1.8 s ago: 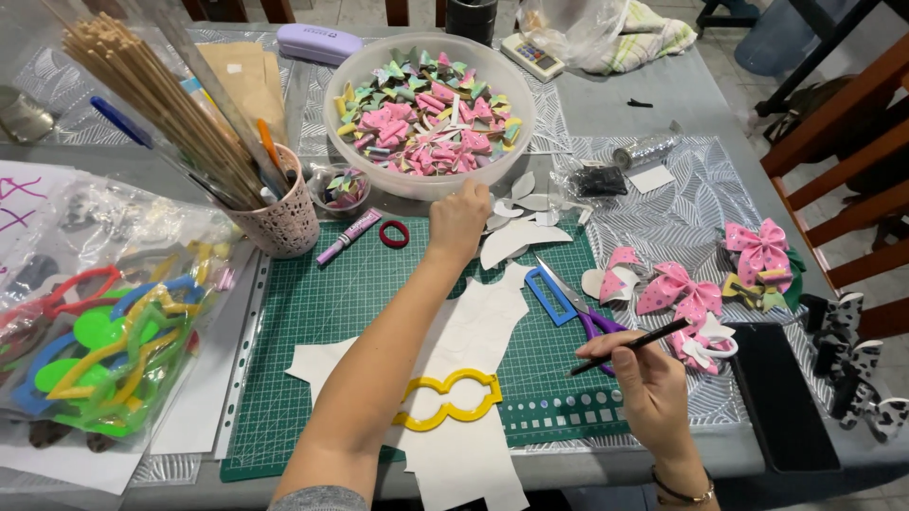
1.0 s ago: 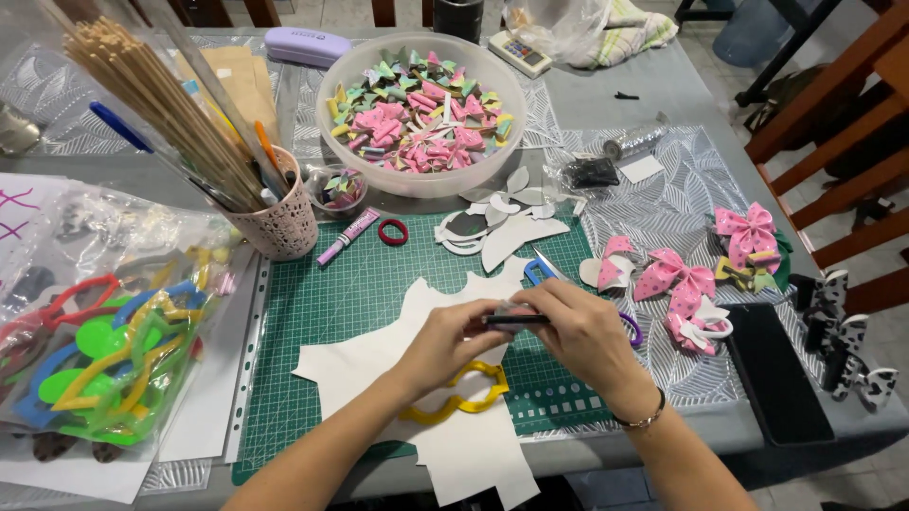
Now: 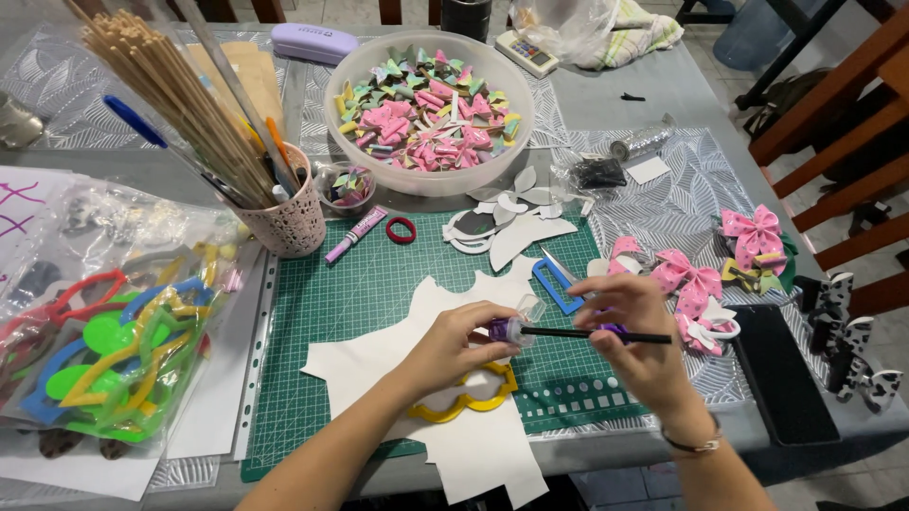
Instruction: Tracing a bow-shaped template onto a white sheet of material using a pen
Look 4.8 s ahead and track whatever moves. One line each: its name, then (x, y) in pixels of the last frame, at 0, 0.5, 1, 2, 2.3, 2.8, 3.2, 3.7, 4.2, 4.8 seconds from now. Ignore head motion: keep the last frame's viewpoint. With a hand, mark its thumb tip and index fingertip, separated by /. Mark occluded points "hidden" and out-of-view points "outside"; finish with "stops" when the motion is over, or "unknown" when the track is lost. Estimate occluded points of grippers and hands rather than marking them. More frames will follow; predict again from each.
black pencil: (589, 335) (565, 335) (553, 336) (580, 348) (585, 365) (594, 391) (594, 374) (530, 283) (443, 203) (489, 352)
small purple pencil sharpener with clear lid: (506, 329) (501, 338) (504, 338) (521, 342) (532, 373) (520, 357) (482, 310) (478, 291) (428, 206) (422, 203)
yellow bow-shaped template: (463, 393) (463, 393) (463, 393) (463, 393) (463, 393) (463, 393) (463, 393) (463, 393) (463, 393) (442, 378)
irregularly cut white sheet: (440, 378) (440, 378) (440, 378) (440, 378) (440, 378) (440, 378) (440, 378) (440, 378) (440, 378) (429, 352)
left hand: (517, 350)/(522, 317) (511, 352)/(519, 345) (512, 353)/(513, 324) (512, 351)/(520, 334) (520, 363)/(529, 360) (503, 355)/(518, 348) (499, 331)/(496, 274) (476, 298)/(463, 259) (403, 263)/(376, 212) (439, 330)/(420, 279)
right hand: (589, 332)/(597, 288) (595, 336)/(577, 331) (565, 335)/(560, 332) (543, 350)/(554, 359) (542, 367)/(561, 396) (558, 362)/(578, 405) (566, 344)/(573, 387) (484, 312)/(483, 269) (434, 220)/(429, 191) (470, 395)/(467, 342)

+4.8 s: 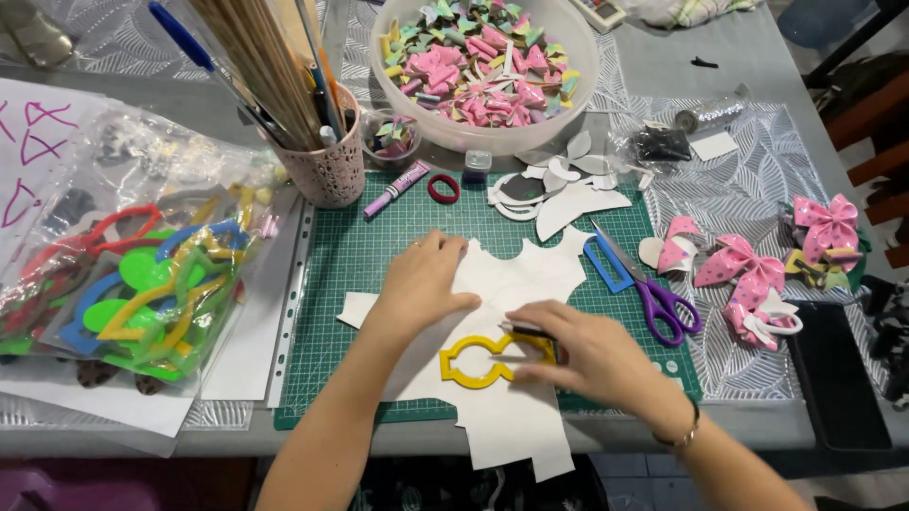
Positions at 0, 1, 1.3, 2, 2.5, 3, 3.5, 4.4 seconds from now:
black pencil: (537, 334) (573, 349) (585, 354) (674, 312) (675, 388) (582, 368) (582, 369) (565, 374)
yellow bow-shaped template: (497, 359) (618, 351) (520, 360) (510, 352) (510, 345) (510, 352) stops
irregularly cut white sheet: (480, 329) (491, 328) (490, 309) (483, 304) stops
left hand: (480, 304)/(463, 248) (488, 282)/(490, 256) (482, 271)/(490, 210) (497, 380)/(476, 328) (497, 374)/(475, 322) (492, 384)/(475, 330) (494, 384)/(474, 334) (495, 381)/(480, 338)
right hand: (515, 376)/(513, 320) (635, 388)/(661, 334) (541, 386)/(552, 331) (667, 320)/(691, 281) (639, 330)/(623, 329) (547, 375)/(565, 346) (546, 377)/(562, 345) (546, 376)/(557, 334)

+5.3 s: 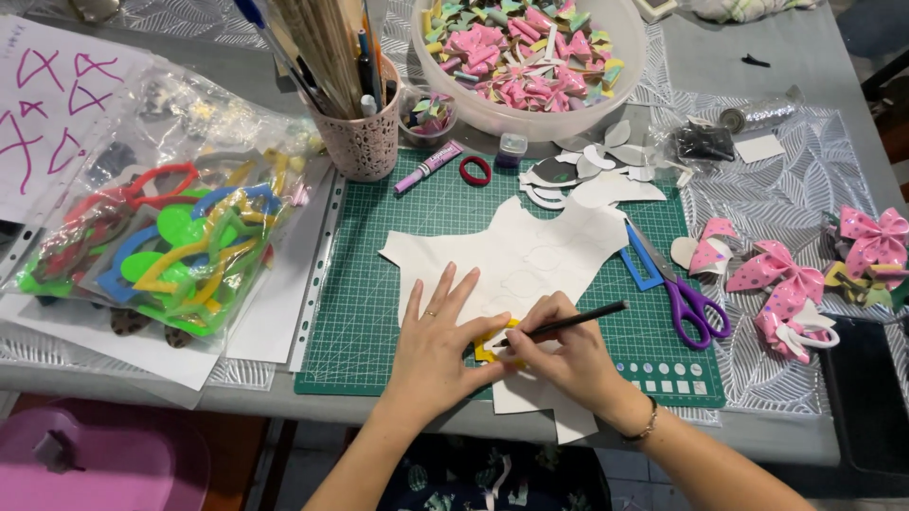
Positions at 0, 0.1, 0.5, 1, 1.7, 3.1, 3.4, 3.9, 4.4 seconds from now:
black pencil: (561, 325) (556, 332) (554, 341) (548, 340) (555, 318) (569, 295) (583, 301) (594, 287) (586, 301)
yellow bow-shaped template: (511, 345) (510, 344) (505, 343) (504, 343) (506, 345) (530, 345) stops
right hand: (512, 338)/(531, 331) (507, 340)/(525, 332) (503, 341)/(521, 338) (496, 343)/(513, 342) (505, 338)/(523, 336) (534, 325)/(550, 323) (551, 335)/(569, 330) (563, 322)/(580, 319) (567, 332)/(575, 323)

